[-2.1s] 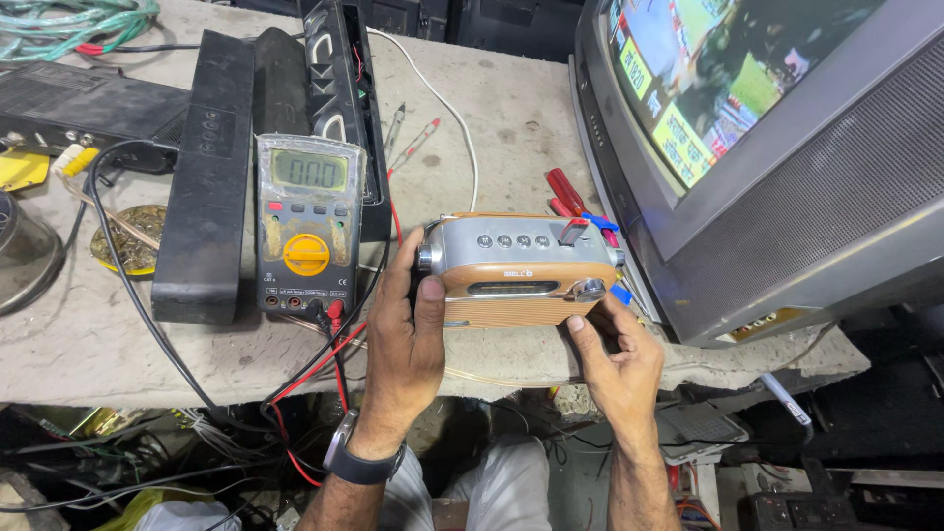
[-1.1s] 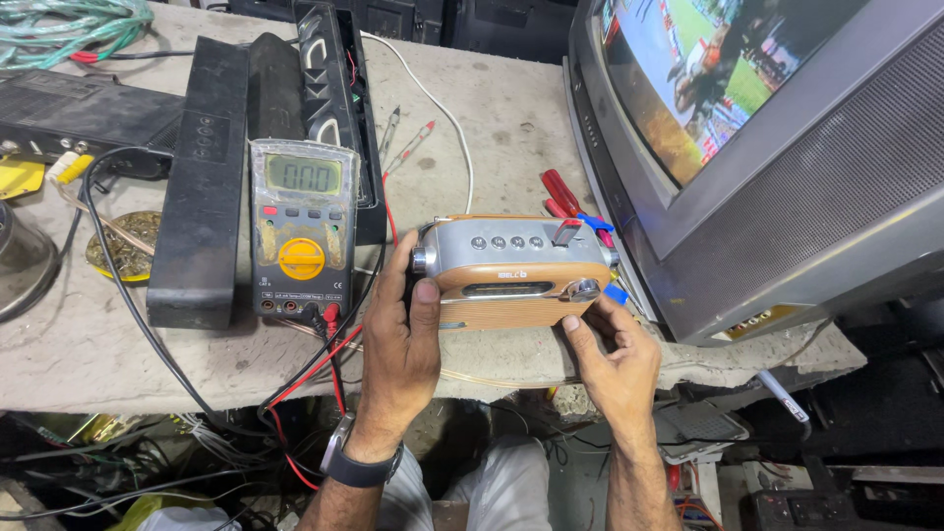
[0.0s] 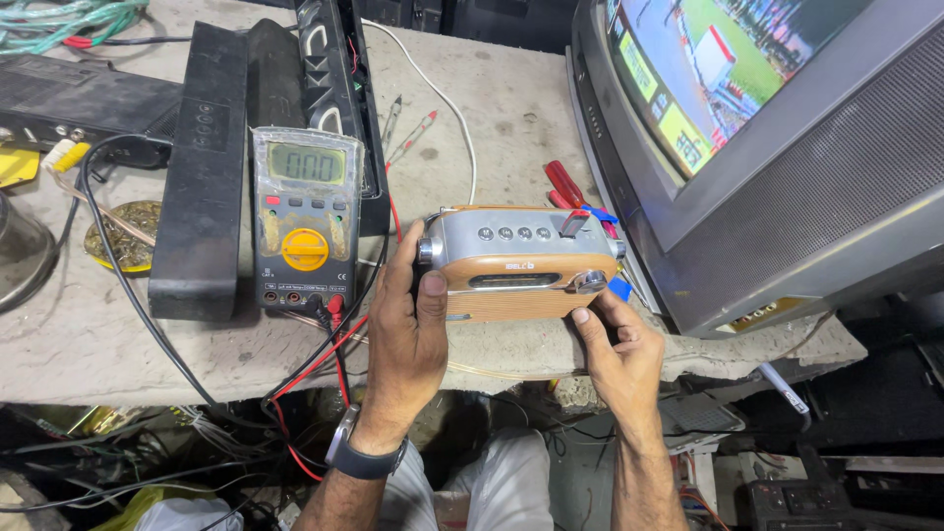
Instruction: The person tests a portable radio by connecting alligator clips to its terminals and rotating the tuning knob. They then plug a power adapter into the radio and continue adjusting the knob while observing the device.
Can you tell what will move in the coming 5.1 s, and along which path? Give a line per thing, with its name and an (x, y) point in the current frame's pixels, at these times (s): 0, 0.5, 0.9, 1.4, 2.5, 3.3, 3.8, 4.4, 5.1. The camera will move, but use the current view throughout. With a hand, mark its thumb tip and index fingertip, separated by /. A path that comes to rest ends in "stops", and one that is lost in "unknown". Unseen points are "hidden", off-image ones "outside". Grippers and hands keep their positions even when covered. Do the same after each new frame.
left hand: (437, 275)/(417, 225) (436, 273)/(418, 224) (441, 284)/(415, 228) (485, 328)/(411, 228) (468, 332)/(407, 233) (477, 323)/(402, 226) (422, 264)/(419, 234) (431, 247)/(424, 199) (432, 249)/(432, 201)
right hand: (579, 313)/(585, 278) (582, 310)/(593, 277) (581, 314)/(590, 286) (581, 319)/(596, 284) (579, 318)/(593, 284) (582, 313)/(596, 279) (647, 272)/(615, 254) (623, 243)/(618, 210) (625, 237)/(624, 206)

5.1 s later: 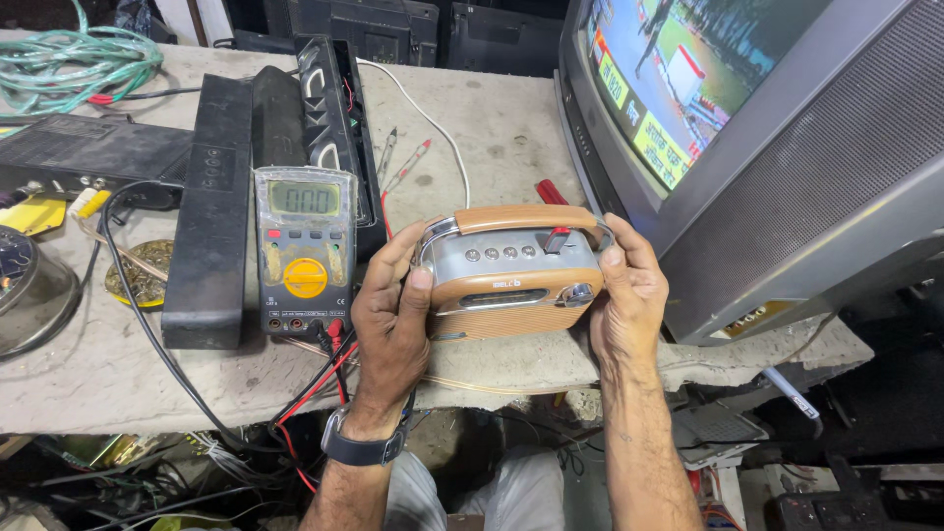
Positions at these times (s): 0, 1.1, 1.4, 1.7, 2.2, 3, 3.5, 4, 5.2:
left hand: (423, 272)/(422, 227) (417, 273)/(420, 234) (417, 273)/(421, 233) (418, 272)/(422, 233) (460, 298)/(422, 236) (435, 284)/(423, 234) (434, 282)/(423, 233) (434, 282)/(421, 233) (450, 293)/(419, 233)
right hand: (611, 251)/(610, 221) (608, 258)/(621, 228) (565, 244)/(586, 194) (559, 245)/(563, 215) (557, 250)/(559, 207) (558, 248)/(557, 228) (562, 245)/(560, 223) (562, 245)/(560, 221) (564, 236)/(552, 228)

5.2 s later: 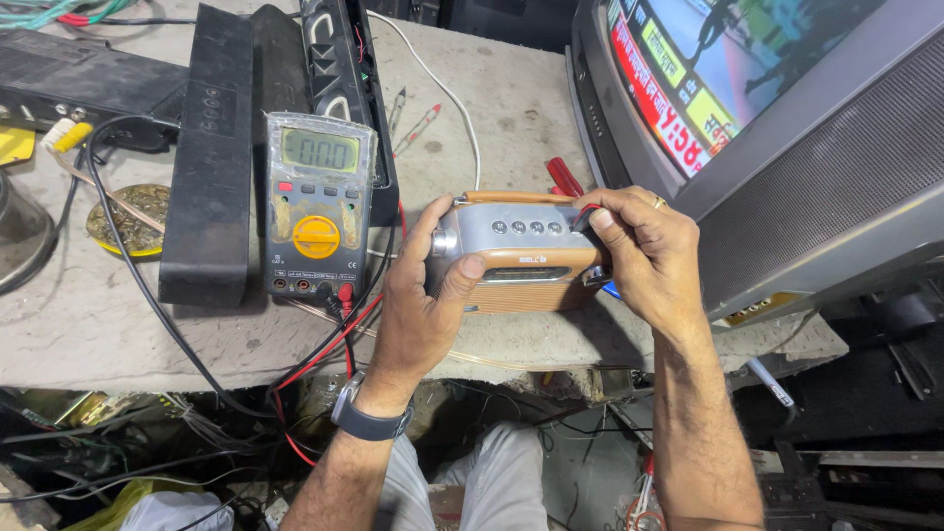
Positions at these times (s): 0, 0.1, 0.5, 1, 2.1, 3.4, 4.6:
left hand: (481, 261)/(445, 198) (482, 260)/(445, 199) (481, 260)/(445, 197) (480, 260)/(443, 196) (475, 264)/(440, 196) (473, 261)/(435, 195) (489, 267)/(461, 220)
right hand: (594, 212)/(582, 203) (593, 211)/(581, 200) (589, 217)/(580, 201) (589, 216)/(580, 202) (587, 217)/(576, 207) (583, 213)/(572, 199) (602, 309)/(599, 282)

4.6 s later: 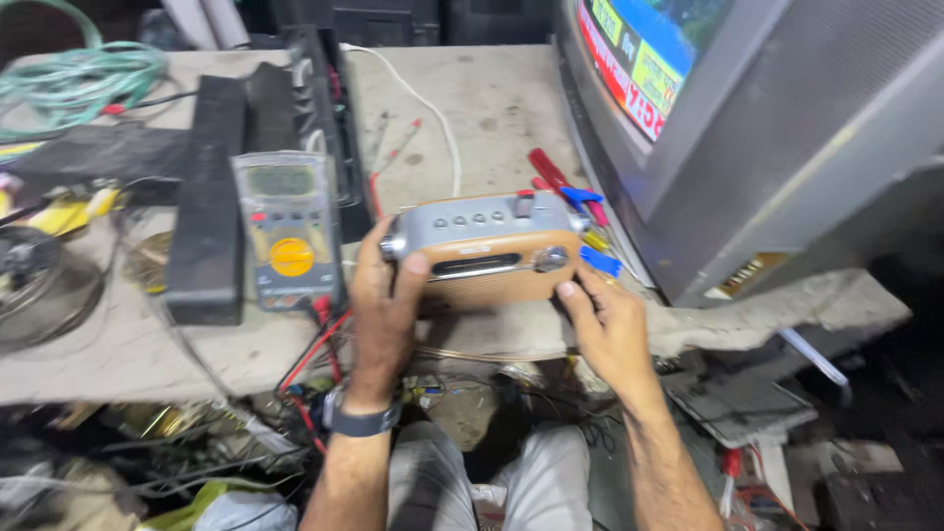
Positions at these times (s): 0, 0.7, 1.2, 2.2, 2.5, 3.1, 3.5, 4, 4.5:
left hand: (420, 256)/(403, 217) (426, 254)/(411, 214) (422, 252)/(400, 214) (419, 252)/(387, 210) (417, 254)/(386, 211) (365, 245)/(377, 217) (374, 247)/(381, 219) (369, 248)/(377, 220) (365, 252)/(373, 224)
right hand: (566, 285)/(566, 259) (563, 291)/(580, 251) (567, 284)/(576, 261) (556, 285)/(568, 244) (551, 285)/(567, 242) (549, 286)/(568, 242) (545, 289)/(562, 244) (541, 290)/(561, 246) (539, 294)/(555, 251)

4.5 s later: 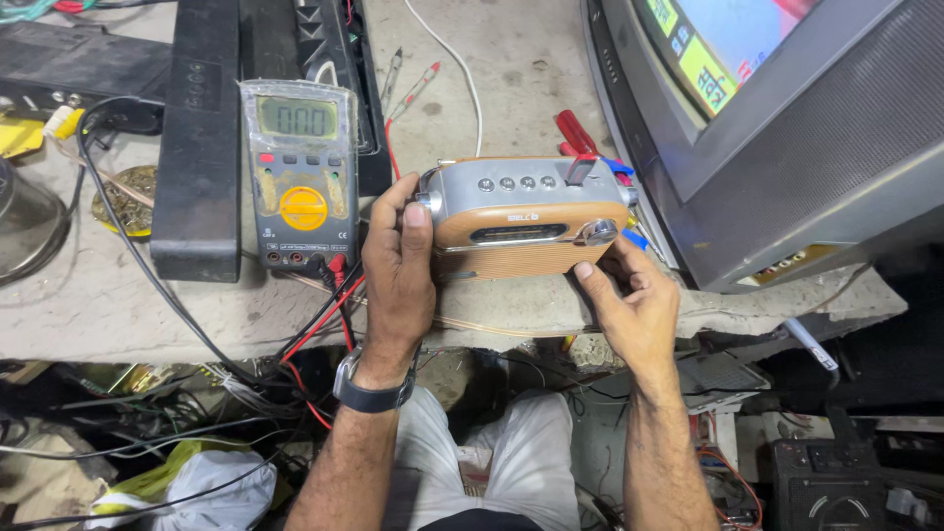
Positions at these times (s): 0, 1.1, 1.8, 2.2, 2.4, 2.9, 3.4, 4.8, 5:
orange and silver portable radio: (522, 217) (526, 214) (530, 217) (508, 211) (509, 210) (552, 216) (542, 217) (534, 213) (533, 219)
left hand: (415, 209)/(416, 178) (423, 210)/(425, 177) (435, 247)/(427, 201) (501, 314)/(413, 212) (506, 309)/(409, 206) (577, 372)/(489, 279) (581, 398)/(519, 301) (492, 358)/(490, 322) (496, 360)/(491, 323)
right hand: (581, 268)/(600, 224) (582, 265)/(600, 233) (587, 241)/(600, 211) (555, 221)/(562, 183) (553, 228)/(571, 171) (628, 218)/(577, 191) (682, 292)/(628, 188) (510, 318)/(583, 242) (506, 321)/(578, 248)

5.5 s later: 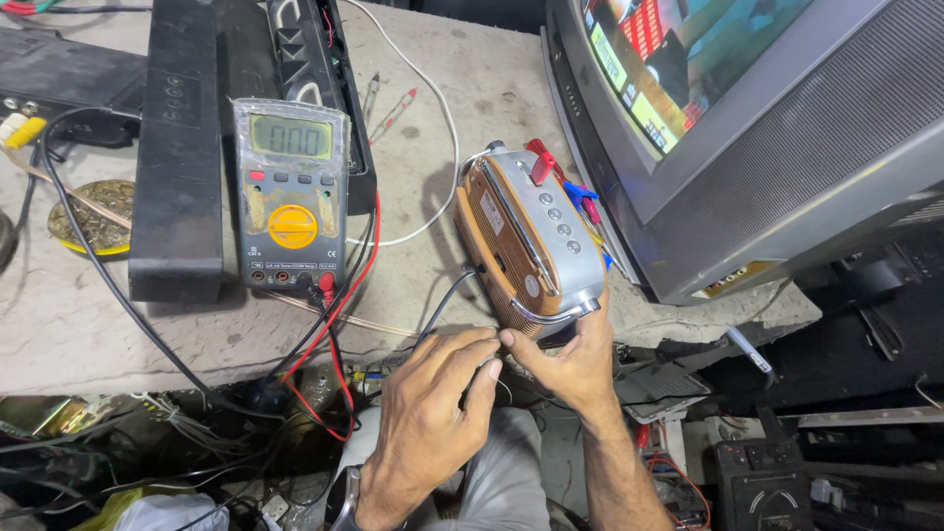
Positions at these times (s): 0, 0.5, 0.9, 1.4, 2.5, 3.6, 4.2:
left hand: (496, 364)/(492, 341) (499, 361)/(498, 340) (517, 358)/(501, 310) (558, 310)/(548, 270) (568, 270)/(559, 242) (545, 321)/(527, 244) (551, 321)/(507, 232)
right hand: (503, 332)/(563, 264) (505, 332)/(562, 268) (504, 334)/(562, 273) (526, 319)/(563, 270) (513, 328)/(563, 267) (508, 327)/(549, 280) (503, 325)/(555, 274)

